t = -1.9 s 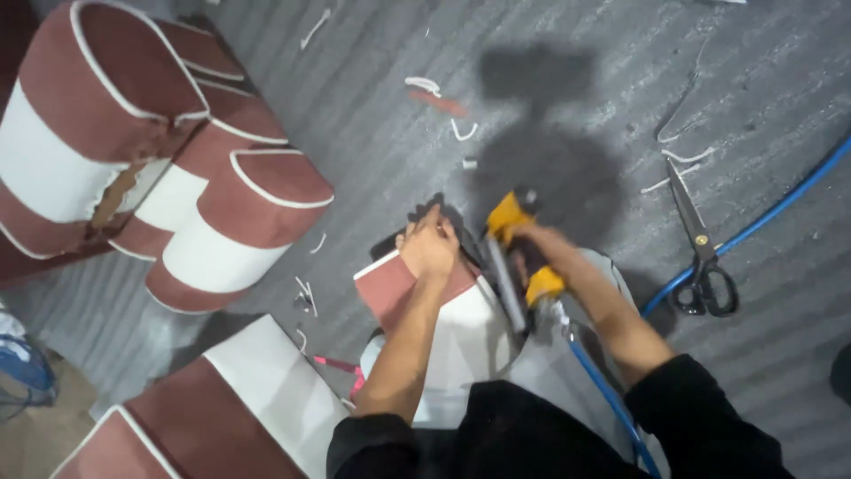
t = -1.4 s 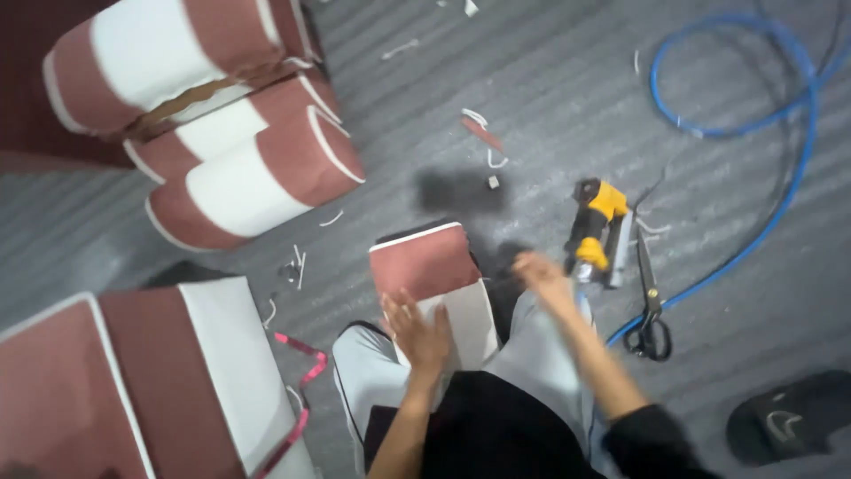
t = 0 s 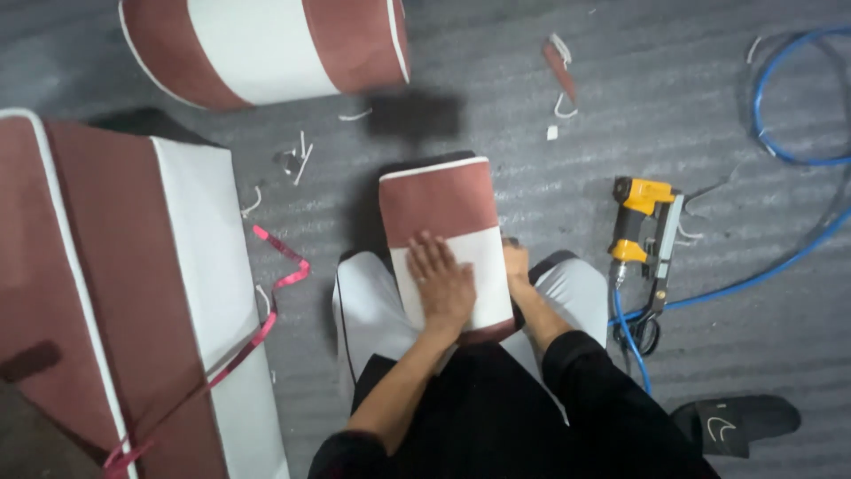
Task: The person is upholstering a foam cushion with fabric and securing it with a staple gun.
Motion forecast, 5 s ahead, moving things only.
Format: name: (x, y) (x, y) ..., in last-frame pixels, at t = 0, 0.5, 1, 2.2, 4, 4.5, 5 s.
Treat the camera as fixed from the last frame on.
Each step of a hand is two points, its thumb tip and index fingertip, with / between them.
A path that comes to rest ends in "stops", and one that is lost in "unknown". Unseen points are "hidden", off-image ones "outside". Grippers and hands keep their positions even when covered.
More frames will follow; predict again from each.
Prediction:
yellow pneumatic staple gun: (642, 224) (642, 224) (641, 225) (531, 288) (672, 303) (625, 382) hidden
red and white striped cushion: (445, 250) (437, 240) (447, 243) (483, 221) hidden (449, 226) (433, 266)
left hand: (470, 267)/(437, 239) (508, 261)/(494, 224) (501, 261)/(501, 223) (504, 254)/(509, 221) unknown
right hand: (491, 252)/(495, 250) (478, 243)/(483, 227) (610, 228)/(655, 222) (561, 277)/(547, 286) (702, 310)/(673, 316) (638, 388)/(642, 385) (468, 294)/(496, 275)

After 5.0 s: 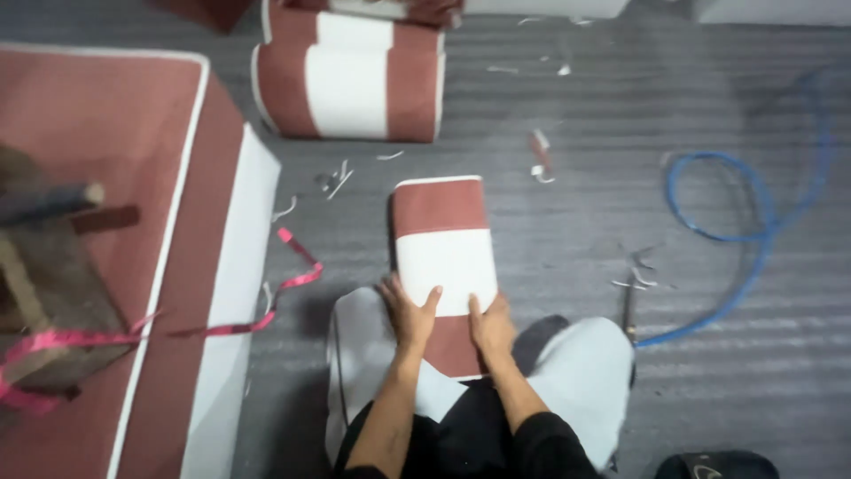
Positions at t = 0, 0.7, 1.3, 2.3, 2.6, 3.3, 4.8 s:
red and white striped cushion: (445, 273) (461, 254) (478, 234) (495, 204) (536, 213) (599, 107) (608, 92)
red and white striped cushion: (348, 93) (348, 93) (348, 93) (348, 93) (348, 93) (348, 93) (418, 104)
left hand: (438, 289)/(399, 276) (423, 283)/(421, 284) (406, 260)/(405, 265) (519, 357)/(528, 345) (468, 245)/(471, 241) (497, 88)/(487, 90) (416, 117)/(382, 85)
right hand: (476, 295)/(497, 285) (508, 273)/(494, 279) (474, 268)/(483, 256) (532, 277)/(557, 230) (568, 278)/(616, 286) (690, 109)/(715, 99) (590, 124)/(623, 115)

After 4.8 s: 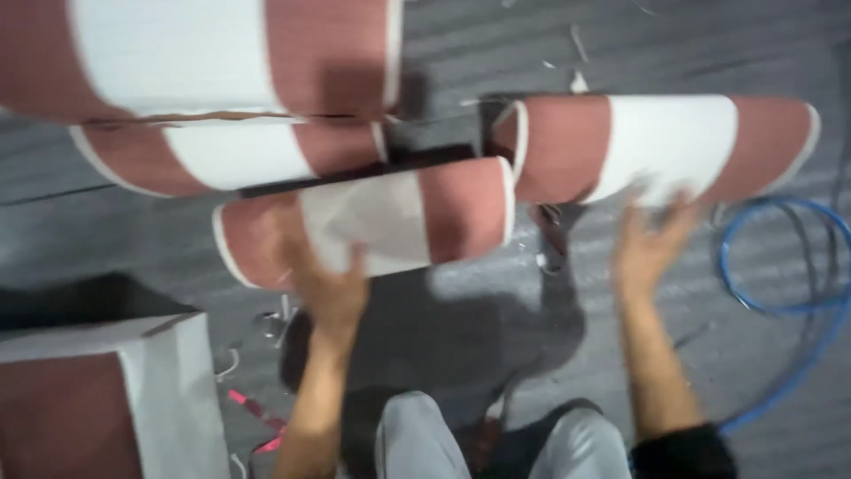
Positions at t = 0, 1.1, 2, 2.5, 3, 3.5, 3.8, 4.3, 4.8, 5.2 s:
red and white striped cushion: (665, 149) (663, 222) (727, 152) (727, 152) (660, 235) (663, 236) (672, 232) (678, 228) (674, 234) (675, 249)
red and white striped cushion: (364, 224) (351, 163) (350, 181) (385, 279) (371, 310) (406, 288) (405, 291) (394, 290) (380, 297) (368, 294)
left hand: (365, 239)/(305, 207) (550, 265)/(503, 218) (250, 191)/(201, 191) (286, 317)/(245, 310) (301, 350)/(245, 337) (542, 261)/(513, 224) (542, 259)/(526, 223) (537, 267)/(525, 221) (538, 270)/(527, 227) (522, 268)/(518, 226)
right hand: (631, 201)/(685, 188) (727, 267)/(746, 262) (458, 159)/(502, 132) (484, 286)/(524, 255) (753, 208)/(810, 199) (783, 217)/(772, 230) (781, 217)/(772, 227) (779, 214)/(777, 218) (751, 243)/(780, 251) (442, 393)/(446, 385)

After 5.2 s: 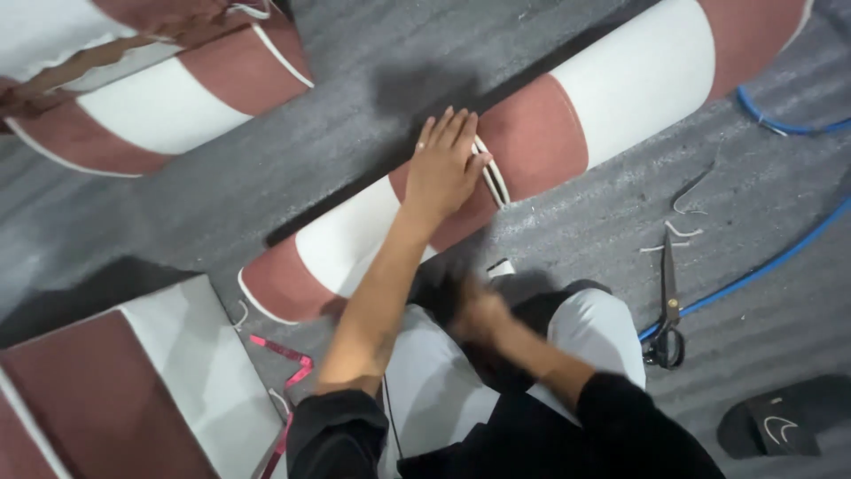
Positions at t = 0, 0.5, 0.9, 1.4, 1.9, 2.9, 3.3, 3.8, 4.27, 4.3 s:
red and white striped cushion: (362, 237) (370, 192) (382, 210) (379, 209) (369, 221) (363, 212) (359, 230) stops
left hand: (486, 161)/(470, 118) (248, 285)/(236, 287) (263, 280)/(289, 253) (255, 266)/(266, 252) (441, 188)/(392, 151) (447, 179)/(401, 143) (494, 164)/(438, 112) (476, 272)/(471, 228) (402, 302)/(371, 290) (404, 303)/(376, 291)
right hand: (464, 312)/(468, 304) (502, 245)/(510, 242) (491, 209)/(502, 192) (502, 182)/(513, 172) (509, 177)/(516, 178) (484, 285)/(486, 260) (480, 305)/(483, 299) (490, 277)/(489, 272) (354, 250)/(345, 203) (356, 243)/(350, 195)

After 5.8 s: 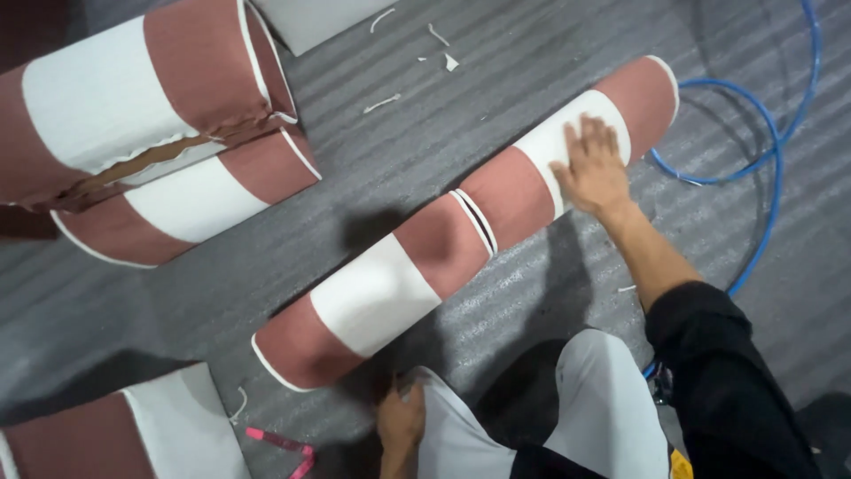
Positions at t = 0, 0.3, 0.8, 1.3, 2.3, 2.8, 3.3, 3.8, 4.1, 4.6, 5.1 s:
red and white striped cushion: (113, 100) (113, 100) (113, 100) (113, 100) (149, 110) (60, 200) (110, 251) (415, 434) (462, 453) (434, 405) (423, 385)
left hand: (418, 381)/(391, 371) (417, 380)/(392, 371) (421, 382)/(400, 373) (418, 378)/(401, 368) (424, 368)/(398, 359) (237, 365)/(235, 355) outside/(20, 288) outside outside (332, 457)/(325, 435) (321, 431)/(323, 415)
right hand: (548, 169)/(566, 127) (550, 160)/(579, 119) (438, 283)/(447, 229) (346, 361)/(341, 305) (308, 86)/(308, 87) (245, 245)/(289, 166) (270, 296)/(300, 191) (583, 406)/(574, 351) (584, 355)/(579, 331) (528, 335)/(525, 307) (516, 324)/(515, 293)

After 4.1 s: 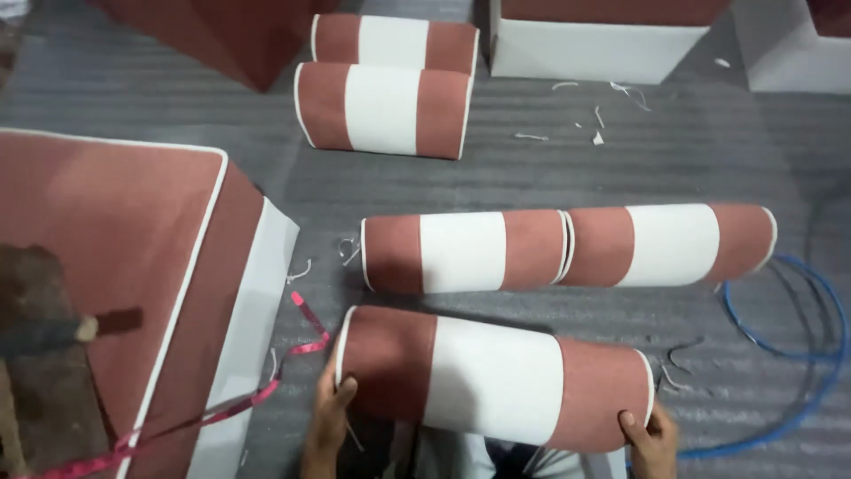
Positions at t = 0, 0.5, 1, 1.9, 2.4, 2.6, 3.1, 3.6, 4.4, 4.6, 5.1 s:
red and white striped cushion: (492, 382) (483, 342) (475, 334) (474, 291) stops
red and white striped cushion: (382, 110) (382, 110) (382, 110) (368, 76) (370, 120) (370, 126) (376, 139) (380, 142) (390, 152) (422, 158) (678, 358)
left hand: (352, 379)/(352, 337) (376, 346)/(375, 333) (371, 332)/(373, 327) (348, 299)/(314, 310) (359, 312)/(326, 320) (362, 312)/(328, 322) (356, 314)/(322, 323) (345, 313)/(307, 320) (303, 144)/(288, 149) (320, 143)/(299, 126) unknown
right hand: (618, 407)/(620, 389) (577, 356)/(584, 335) (568, 346)/(578, 324) (378, 81)/(409, 32) (390, 154)/(377, 98) (388, 155)/(378, 108) (408, 158)/(427, 112) (448, 123)/(484, 132) (467, 146)/(477, 147) (519, 157)/(527, 146) outside

